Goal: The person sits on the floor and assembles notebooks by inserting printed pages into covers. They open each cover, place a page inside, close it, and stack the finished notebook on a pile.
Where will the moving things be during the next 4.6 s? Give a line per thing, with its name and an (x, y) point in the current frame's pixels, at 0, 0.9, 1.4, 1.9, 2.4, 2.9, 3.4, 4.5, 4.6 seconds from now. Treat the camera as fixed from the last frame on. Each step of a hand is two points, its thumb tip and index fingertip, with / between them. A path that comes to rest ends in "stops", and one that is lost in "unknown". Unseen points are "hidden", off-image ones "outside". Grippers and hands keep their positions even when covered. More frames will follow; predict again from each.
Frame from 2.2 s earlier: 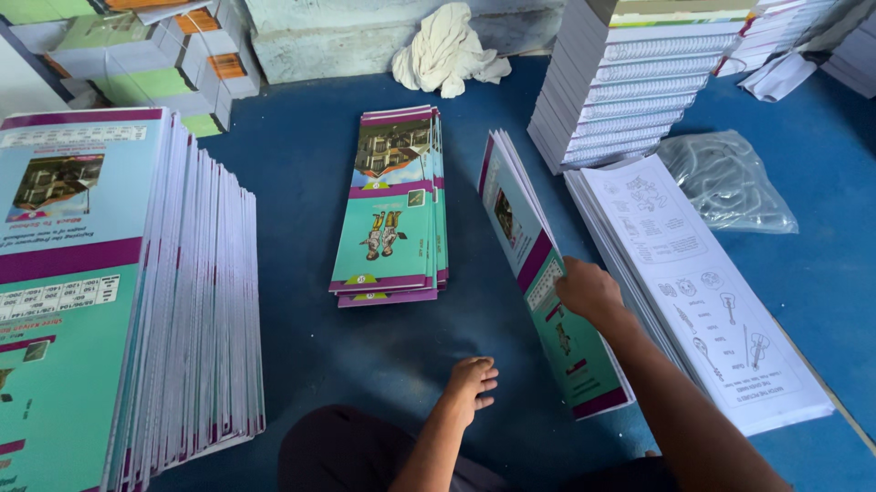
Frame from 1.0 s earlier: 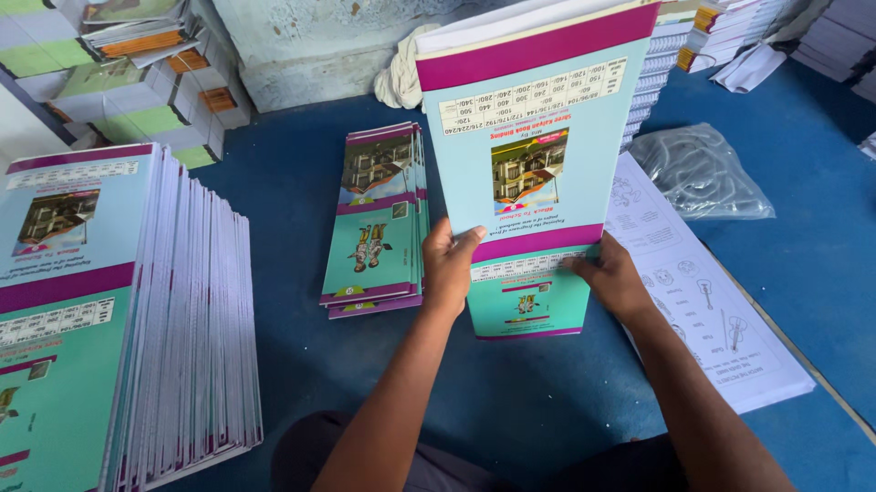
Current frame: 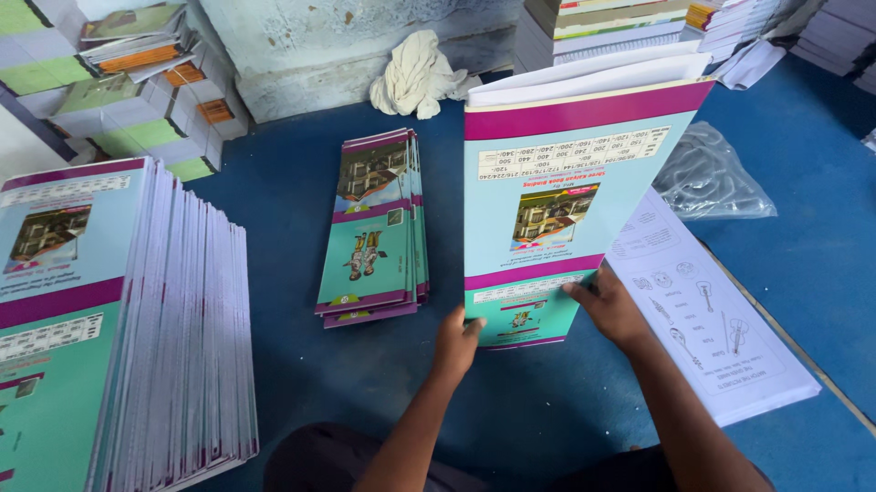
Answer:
teal and blue notebook with pages: (537, 262) (520, 224) (459, 184) (301, 172) (119, 218) (47, 293) (66, 294) stops
left hand: (486, 315)/(482, 296) (473, 310)/(466, 304) (387, 299)/(382, 272) (184, 328)/(184, 297) outside outside outside outside outside
right hand: (566, 287)/(568, 271) (562, 292)/(560, 276) (491, 283)/(491, 264) (313, 299)/(315, 269) (72, 417)/(86, 346) outside outside/(20, 424) outside/(34, 424) outside/(49, 423)

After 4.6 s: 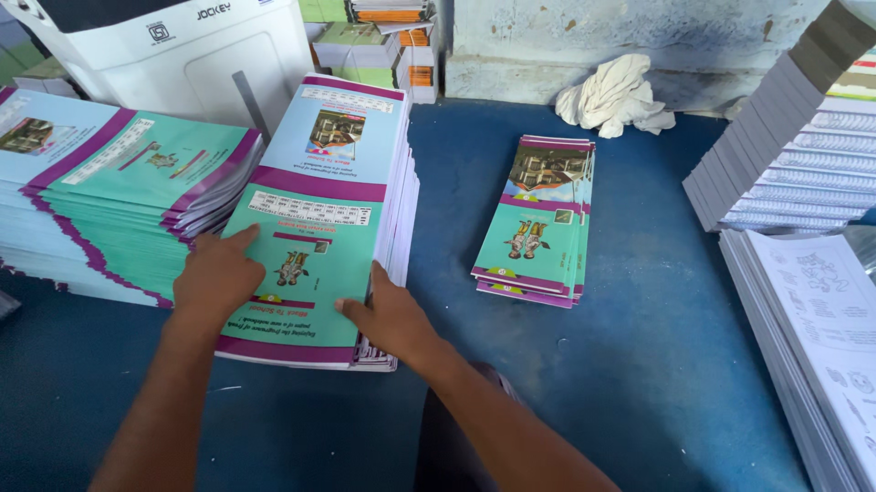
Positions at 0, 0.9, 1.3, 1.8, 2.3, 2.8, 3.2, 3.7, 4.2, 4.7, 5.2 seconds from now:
teal and blue notebook with pages: (316, 191) (333, 185) stops
teal illustrated notebook cover: (535, 206) (535, 206) (535, 206) (535, 206) (538, 210) (556, 246) (580, 269) (578, 272) (584, 276) (602, 278) (629, 306)
left hand: (249, 269)/(252, 227) (403, 211)/(397, 177) (576, 273)/(577, 246) (580, 314)/(571, 279) (588, 307)/(582, 271) (628, 342)/(632, 328) (658, 391)/(660, 373) (555, 329)/(544, 333) (587, 340)/(585, 336) (624, 345)/(622, 339) (631, 334)/(626, 329)
right hand: (341, 305)/(364, 267) (496, 284)/(518, 266) (646, 329)/(668, 308) (693, 366)/(710, 342) (667, 361)/(681, 337) (660, 355)/(654, 356) (655, 371)/(643, 387) (657, 388)/(661, 409) (653, 403)/(665, 395) (649, 381)/(649, 361) (711, 371)/(717, 366)

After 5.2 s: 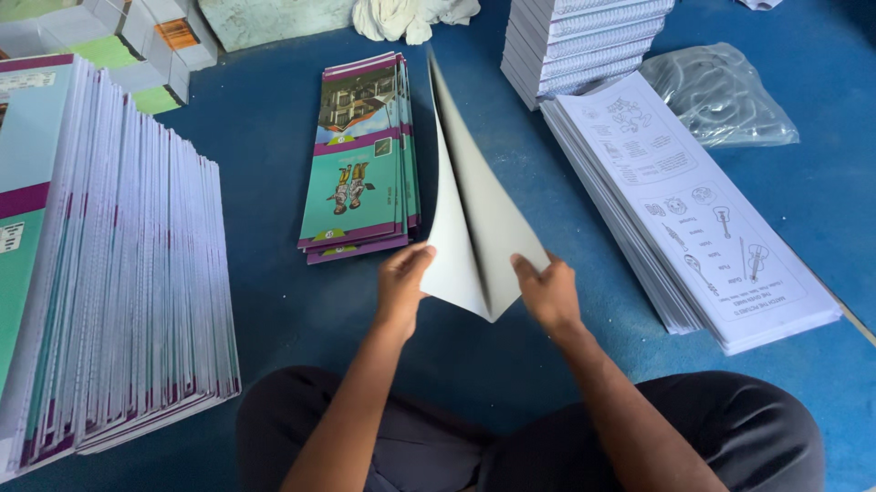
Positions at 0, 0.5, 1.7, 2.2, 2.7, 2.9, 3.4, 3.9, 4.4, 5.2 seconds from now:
teal illustrated notebook cover: (468, 212) (455, 215) (450, 218) (449, 218) (450, 215) (450, 217) stops
white printed pages: (673, 194) (673, 194) (673, 194) (673, 194) (671, 194) (657, 193) (645, 194) (643, 192) (633, 194) (626, 195)
left hand: (431, 250)/(432, 245) (371, 275)/(377, 272) stops
right hand: (514, 256)/(526, 247) (540, 274)/(576, 267) (548, 281)/(554, 265) (649, 269)/(663, 247) (660, 259)/(668, 251) (646, 250)/(651, 241) (628, 248)/(657, 253) (646, 251)/(715, 260) (638, 255)/(701, 270) (628, 256)/(677, 274)

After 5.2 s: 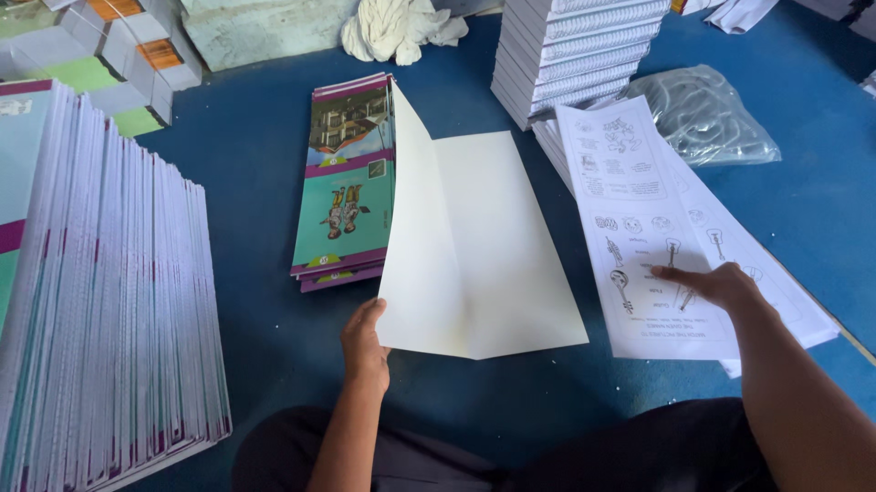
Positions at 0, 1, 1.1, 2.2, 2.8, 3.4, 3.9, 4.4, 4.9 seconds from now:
teal illustrated notebook cover: (456, 243) (457, 244) (457, 244) (452, 251) (442, 250) (456, 251) (499, 222) (500, 229) (498, 233)
white printed pages: (631, 212) (630, 214) (629, 215) (539, 205) (503, 221) (499, 222) hidden hidden hidden
left hand: (381, 301)/(386, 297) (381, 302)/(386, 297) (381, 302)/(386, 297) (387, 302)/(392, 296) (407, 298)/(414, 284) (421, 294)/(450, 293) (465, 358)/(483, 329) (467, 327)/(457, 305) (464, 323)/(473, 322)
right hand: (645, 275)/(693, 292) (669, 267)/(689, 279) (669, 258)/(673, 275) (586, 254)/(581, 238) (542, 256)/(541, 243) (533, 256)/(534, 244) (535, 247)/(532, 270) (534, 284)/(550, 274) (535, 266)/(543, 277)

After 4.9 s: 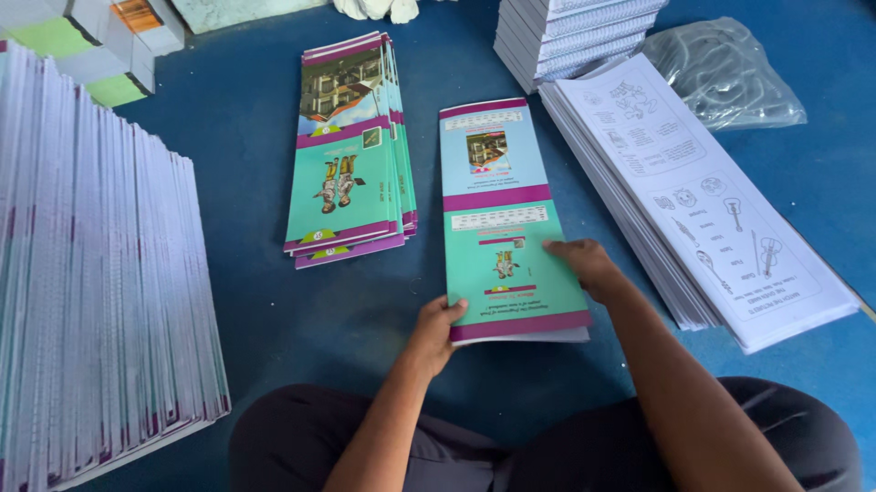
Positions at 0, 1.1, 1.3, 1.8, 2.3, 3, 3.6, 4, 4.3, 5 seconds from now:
teal illustrated notebook cover: (500, 204) (532, 187) (532, 186) (524, 139) (531, 136) (537, 165) (533, 165) (532, 160) (534, 151) (451, 91)
left hand: (464, 299)/(474, 298) (468, 317)/(473, 311) (467, 316)/(472, 311) (474, 256)/(465, 244) (480, 155)/(478, 142) (486, 242)/(479, 214) (475, 245)/(470, 221) (476, 244)/(470, 220) (479, 241)/(474, 220) (373, 235)/(378, 194)
right hand: (539, 239)/(548, 250) (558, 201)/(565, 187) (561, 200)/(567, 183) (592, 190)/(582, 168) (583, 196)/(584, 155) (576, 205)/(577, 177) (564, 213)/(564, 178) (561, 215)/(563, 186) (571, 211)/(574, 189) (510, 205)/(508, 176)

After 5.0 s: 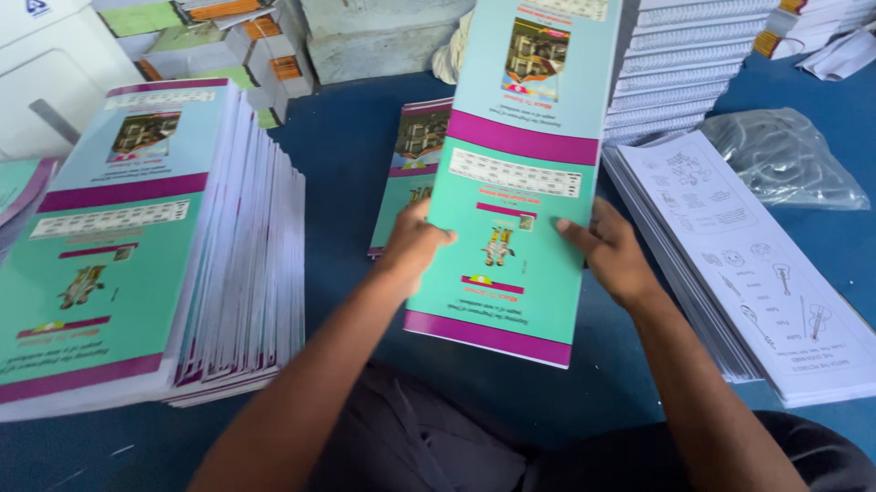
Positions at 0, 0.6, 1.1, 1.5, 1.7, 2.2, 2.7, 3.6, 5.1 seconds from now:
teal illustrated notebook cover: (521, 145) (273, 98) (133, 172) (141, 189) (145, 193) (143, 195) stops
teal illustrated notebook cover: (411, 171) (411, 171) (411, 171) (411, 171) (411, 171) (411, 171) (411, 171) (411, 171) (447, 222)
left hand: (454, 235)/(460, 208) (175, 197)/(183, 181) outside (12, 286)/outside (20, 285)/outside (24, 289)/outside (209, 182)/(172, 135) (453, 273)/(441, 253) (516, 305)/(515, 289)
right hand: (558, 224)/(560, 205) (297, 271)/(311, 214) (103, 328)/(138, 279) (123, 336)/(150, 294) (127, 340)/(170, 300) (114, 342)/(182, 285) (287, 269)/(335, 229) (546, 296)/(564, 282) (539, 295)/(531, 312)

